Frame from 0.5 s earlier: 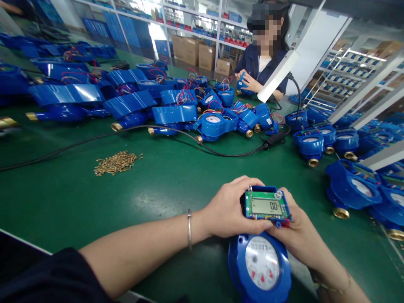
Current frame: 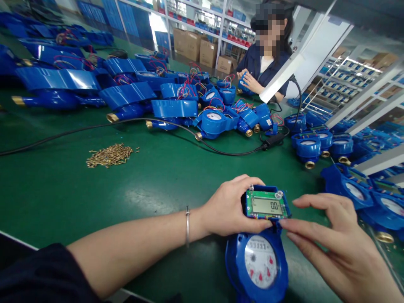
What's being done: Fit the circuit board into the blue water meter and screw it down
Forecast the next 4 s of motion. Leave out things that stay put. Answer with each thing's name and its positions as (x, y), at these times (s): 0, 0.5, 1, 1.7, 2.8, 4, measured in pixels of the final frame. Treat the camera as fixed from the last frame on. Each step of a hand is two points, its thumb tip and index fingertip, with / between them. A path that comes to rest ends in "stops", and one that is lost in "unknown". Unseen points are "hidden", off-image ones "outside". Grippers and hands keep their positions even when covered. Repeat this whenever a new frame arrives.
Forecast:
blue water meter with LCD circuit board: (259, 243) (258, 244) (258, 244) (260, 243) (260, 238) (266, 222)
left hand: (272, 227)/(267, 193) (273, 228)/(268, 193) (272, 229)/(268, 194) (270, 224)/(267, 190) (267, 221)/(266, 184) (262, 230)/(261, 188)
right hand: (298, 231)/(285, 224) (288, 225)/(277, 221) (283, 225)/(273, 221) (270, 222)/(272, 192) (258, 216)/(264, 196) (284, 226)/(288, 216)

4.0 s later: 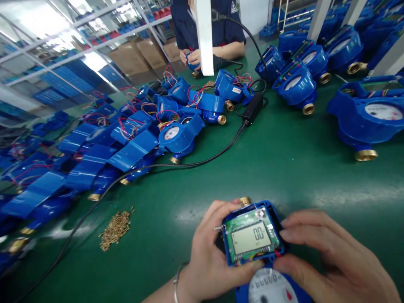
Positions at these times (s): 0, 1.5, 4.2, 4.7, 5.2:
blue water meter with LCD circuit board: (260, 266) (258, 262) hidden (254, 240) (251, 235)

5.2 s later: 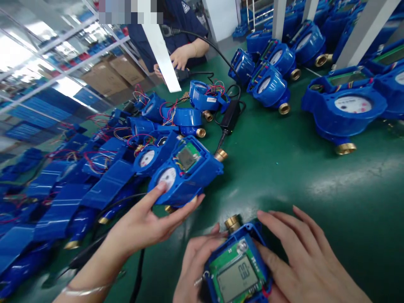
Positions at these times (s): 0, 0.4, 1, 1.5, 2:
blue water meter with LCD circuit board: (240, 278) (240, 277) (243, 286) (248, 299) (253, 298)
left hand: (192, 218)/(209, 211) (205, 175)/(233, 192) outside/(226, 245) outside/(226, 249) outside/(228, 250)
right hand: (268, 274)/(248, 240) (258, 276)/(259, 262) (276, 277)/(263, 249) (285, 285)/(276, 272) (282, 284)/(277, 266)

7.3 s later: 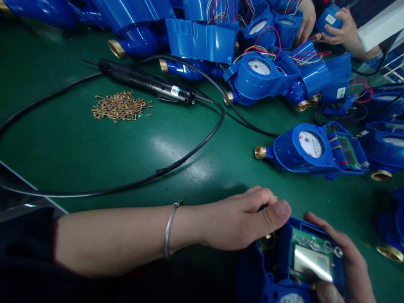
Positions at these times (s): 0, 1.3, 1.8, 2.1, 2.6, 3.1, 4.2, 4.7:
blue water meter with LCD circuit board: (294, 271) (305, 298) (297, 296) (296, 297) (298, 298) (297, 295) (302, 295) (297, 289)
left hand: (301, 213)/(285, 224) (311, 255)/(283, 217) (311, 259)/(283, 219) (308, 260)/(282, 220) (312, 264)/(283, 220) (311, 265)/(282, 219) (311, 260)/(284, 216) (306, 259)/(283, 217)
right hand: (320, 276)/(323, 228) outside/(334, 226) (319, 277)/(340, 235) (326, 288)/(337, 236) outside/(351, 218) (343, 276)/(327, 216) (320, 281)/(355, 238) (336, 265)/(322, 216)

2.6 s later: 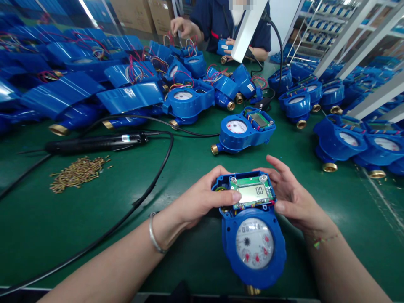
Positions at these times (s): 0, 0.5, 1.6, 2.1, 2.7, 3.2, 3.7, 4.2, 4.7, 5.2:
blue water meter with LCD circuit board: (251, 224) (252, 224) (252, 221) (250, 219) (247, 213) (248, 203) (248, 202) (247, 209) stops
left hand: (245, 197)/(232, 185) (245, 197)/(232, 185) (245, 195)/(233, 183) (243, 197)/(232, 184) (242, 195)/(232, 183) (237, 194)/(231, 181) (240, 192)/(231, 179) (238, 195)/(231, 183) (240, 196)/(232, 184) (241, 193)/(231, 183)
right hand: (277, 208)/(269, 160) (273, 195)/(260, 167) (266, 207)/(270, 169) (270, 192)/(258, 169) (274, 195)/(256, 173) (275, 198)/(255, 169) (276, 196)/(261, 166) (281, 200)/(269, 193) (283, 204)/(268, 201) (279, 201)/(270, 200)

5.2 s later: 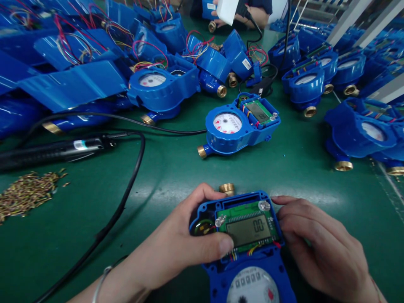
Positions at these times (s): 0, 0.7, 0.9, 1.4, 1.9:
blue water meter with LCD circuit board: (246, 255) (245, 255) (245, 255) (244, 253) (246, 263)
right hand: (290, 237)/(279, 242) (280, 233)/(282, 235) (279, 232)/(282, 234) (286, 246)/(283, 225) (286, 228)/(269, 193)

